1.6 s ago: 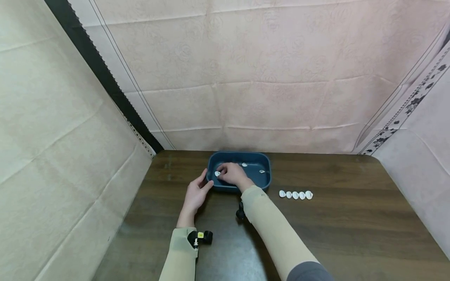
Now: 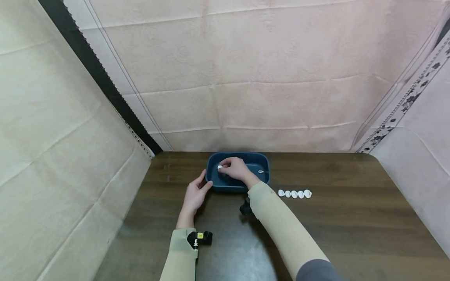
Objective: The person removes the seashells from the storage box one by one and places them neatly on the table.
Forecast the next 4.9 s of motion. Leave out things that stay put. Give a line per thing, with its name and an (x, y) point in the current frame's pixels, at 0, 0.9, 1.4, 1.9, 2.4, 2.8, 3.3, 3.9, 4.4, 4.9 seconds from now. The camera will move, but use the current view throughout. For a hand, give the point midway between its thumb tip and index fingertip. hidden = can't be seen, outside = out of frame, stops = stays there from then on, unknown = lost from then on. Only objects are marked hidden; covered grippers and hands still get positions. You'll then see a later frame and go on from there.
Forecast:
large white seashell: (220, 167) (253, 166) (281, 172) (307, 180) (319, 189) (317, 193) stops
right hand: (217, 167) (251, 166) (279, 172) (305, 181) (316, 191) (314, 194) (312, 195) (313, 195) (316, 195) (318, 195)

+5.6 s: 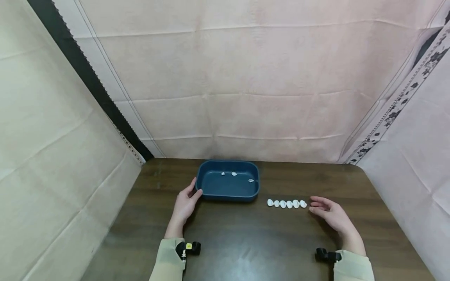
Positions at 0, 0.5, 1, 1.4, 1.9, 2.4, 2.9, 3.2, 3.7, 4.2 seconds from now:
right hand: (309, 203) (304, 193) (245, 180) (233, 172) (231, 174) (230, 176) stops

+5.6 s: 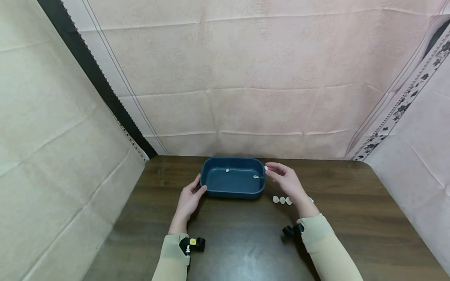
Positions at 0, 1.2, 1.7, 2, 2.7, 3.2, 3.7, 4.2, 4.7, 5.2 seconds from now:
small white seashell: (266, 168) (314, 191) (319, 198) (317, 200) stops
small white seashell: (256, 176) (256, 176) (256, 176) (256, 176) (256, 176) (256, 176) (256, 176) (247, 178) (240, 180) (238, 180)
right hand: (264, 168) (312, 191) (317, 199) (315, 201) (314, 201) (316, 198) (271, 174) (239, 169) (238, 175) (234, 180)

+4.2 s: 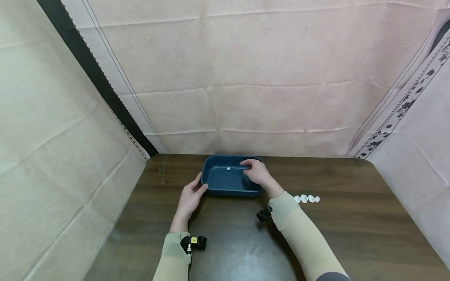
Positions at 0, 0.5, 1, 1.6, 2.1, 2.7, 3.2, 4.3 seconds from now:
small white seashell: (248, 177) (241, 179) (239, 179) (237, 177) (237, 177) (235, 173) (240, 162) (296, 184)
right hand: (240, 168) (239, 173) (236, 179) (233, 177) (234, 178) (232, 173) (237, 162) (294, 183)

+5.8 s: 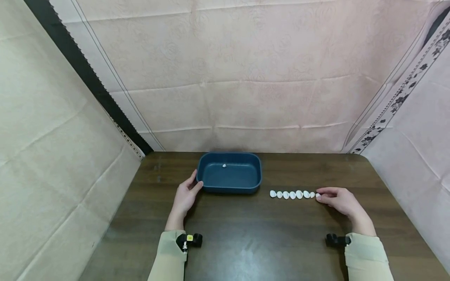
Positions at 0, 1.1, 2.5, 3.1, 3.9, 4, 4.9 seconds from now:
right hand: (316, 196) (316, 196) (224, 169) (222, 168) (221, 170) stops

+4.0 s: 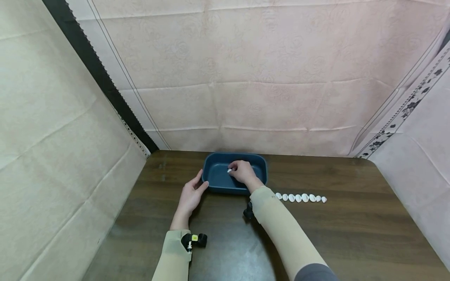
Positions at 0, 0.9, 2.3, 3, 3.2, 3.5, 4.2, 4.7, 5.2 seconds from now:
tiny white seashell: (229, 170) (228, 172) (226, 173) (241, 166) (261, 167) (313, 176) (330, 200) stops
right hand: (227, 170) (226, 173) (224, 173) (239, 167) (259, 168) (309, 177) (327, 201) stops

